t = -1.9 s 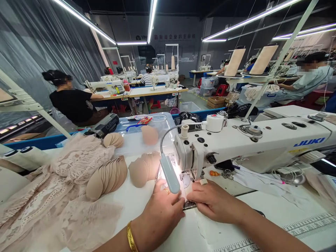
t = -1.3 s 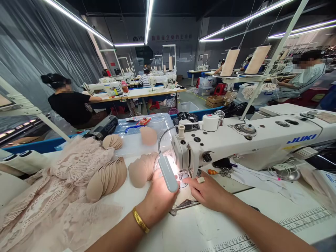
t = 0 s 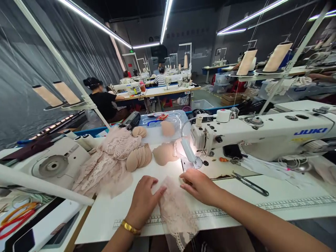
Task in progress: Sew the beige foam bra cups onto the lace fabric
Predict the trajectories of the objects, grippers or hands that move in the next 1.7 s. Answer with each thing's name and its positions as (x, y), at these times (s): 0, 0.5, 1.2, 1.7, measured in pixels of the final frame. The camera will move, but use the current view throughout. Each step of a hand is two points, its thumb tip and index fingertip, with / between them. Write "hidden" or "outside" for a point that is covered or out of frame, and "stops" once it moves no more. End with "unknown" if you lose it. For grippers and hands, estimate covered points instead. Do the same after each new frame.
pink lace cup panel: (176, 210) (177, 206) (179, 202) (180, 206)
beige foam bra cup: hidden hidden (136, 159) (171, 178)
left hand: (162, 185)/(157, 183) (162, 181)/(158, 178) (130, 164)/(129, 161) (171, 183)/(170, 174)
right hand: (183, 185)/(182, 183) (182, 173)/(184, 174) (182, 172)/(182, 171) (181, 181)/(179, 173)

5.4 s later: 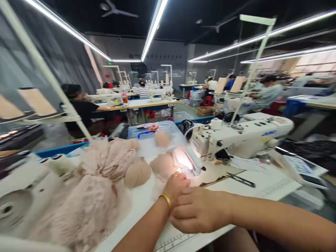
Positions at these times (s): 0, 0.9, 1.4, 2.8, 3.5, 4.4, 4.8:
pink lace cup panel: (164, 189) (188, 193) (190, 191) (193, 180) (184, 197) (198, 203) (199, 201)
beige foam bra cup: hidden hidden hidden hidden (189, 187) (205, 203) (204, 201)
left hand: (193, 187)/(192, 182) (195, 179)/(197, 179) (195, 180)/(199, 177) (194, 170)/(196, 169) (220, 229)/(217, 217) (190, 190)/(190, 188) (189, 187)/(191, 188)
right hand: (179, 225)/(176, 227) (206, 179)/(199, 182) (207, 181)/(200, 184) (207, 171)/(205, 176) (198, 187)/(193, 175) (213, 202)/(205, 183) (217, 198)/(208, 182)

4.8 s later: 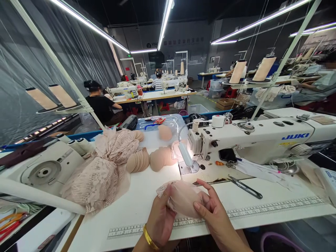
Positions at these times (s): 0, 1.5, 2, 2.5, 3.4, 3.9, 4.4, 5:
pink lace cup panel: (181, 197) (195, 185) (194, 184) (192, 177) (194, 177) (196, 173) (196, 171) (187, 168)
beige foam bra cup: (186, 198) (193, 178) (192, 177) (190, 171) hidden hidden hidden hidden
left hand: (172, 183)/(177, 183) (185, 189)/(188, 194) (182, 186)/(186, 191) (182, 178)/(187, 183) unknown

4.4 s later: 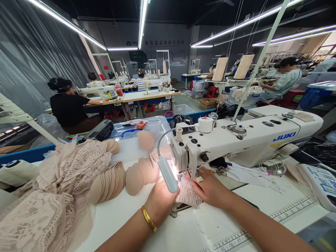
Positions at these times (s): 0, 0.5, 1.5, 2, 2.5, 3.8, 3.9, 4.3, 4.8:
pink lace cup panel: (185, 189) (174, 188) (182, 188) (182, 187) (181, 188) (177, 182) (177, 182) (165, 168) (160, 163)
right hand: (195, 181)/(192, 184) (190, 192)/(182, 192) (194, 186)/(187, 185) (193, 184)/(184, 179) (195, 180)/(190, 182) (195, 192)/(193, 197) (195, 191)/(193, 196) (191, 189)/(188, 192) (192, 188)/(189, 193)

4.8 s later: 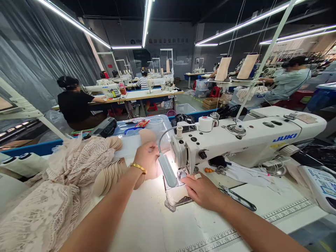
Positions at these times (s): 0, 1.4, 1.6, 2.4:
pink lace cup panel: (160, 160) (151, 188) (149, 187) (160, 222)
left hand: (156, 145)/(156, 148) (176, 187)/(181, 186) (176, 184)/(180, 184) outside
right hand: (191, 185)/(188, 189) (191, 185)/(185, 188) (191, 185)/(186, 189) (166, 242)/outside

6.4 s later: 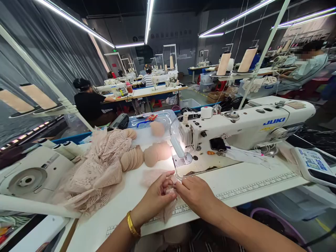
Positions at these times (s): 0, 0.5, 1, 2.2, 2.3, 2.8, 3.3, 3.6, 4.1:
pink lace cup panel: (165, 193) (163, 178) (118, 209) stops
black thread snips: (178, 178) (197, 173) (227, 173) stops
pink lace cup panel: hidden hidden (181, 205) (170, 203) (168, 204) (169, 205) (173, 205) (171, 209) (187, 204)
beige foam bra cup: hidden hidden hidden hidden hidden (123, 165) (165, 182) (162, 187) (176, 189)
left hand: (178, 197)/(176, 173) (146, 180)/(149, 172) (173, 189)/(170, 191) (167, 189)/(163, 186) (166, 190)/(162, 188) (127, 160)/(127, 161) (155, 170)/(155, 174) (169, 187)/(169, 167) (173, 189)/(165, 190)
right hand: (180, 186)/(180, 192) (206, 177)/(204, 172) (185, 180)/(187, 182) (179, 175)/(179, 182) (177, 174)/(177, 181) (175, 174)/(177, 181) (183, 165)/(176, 172) (175, 187)/(173, 188) (187, 178)/(183, 184)

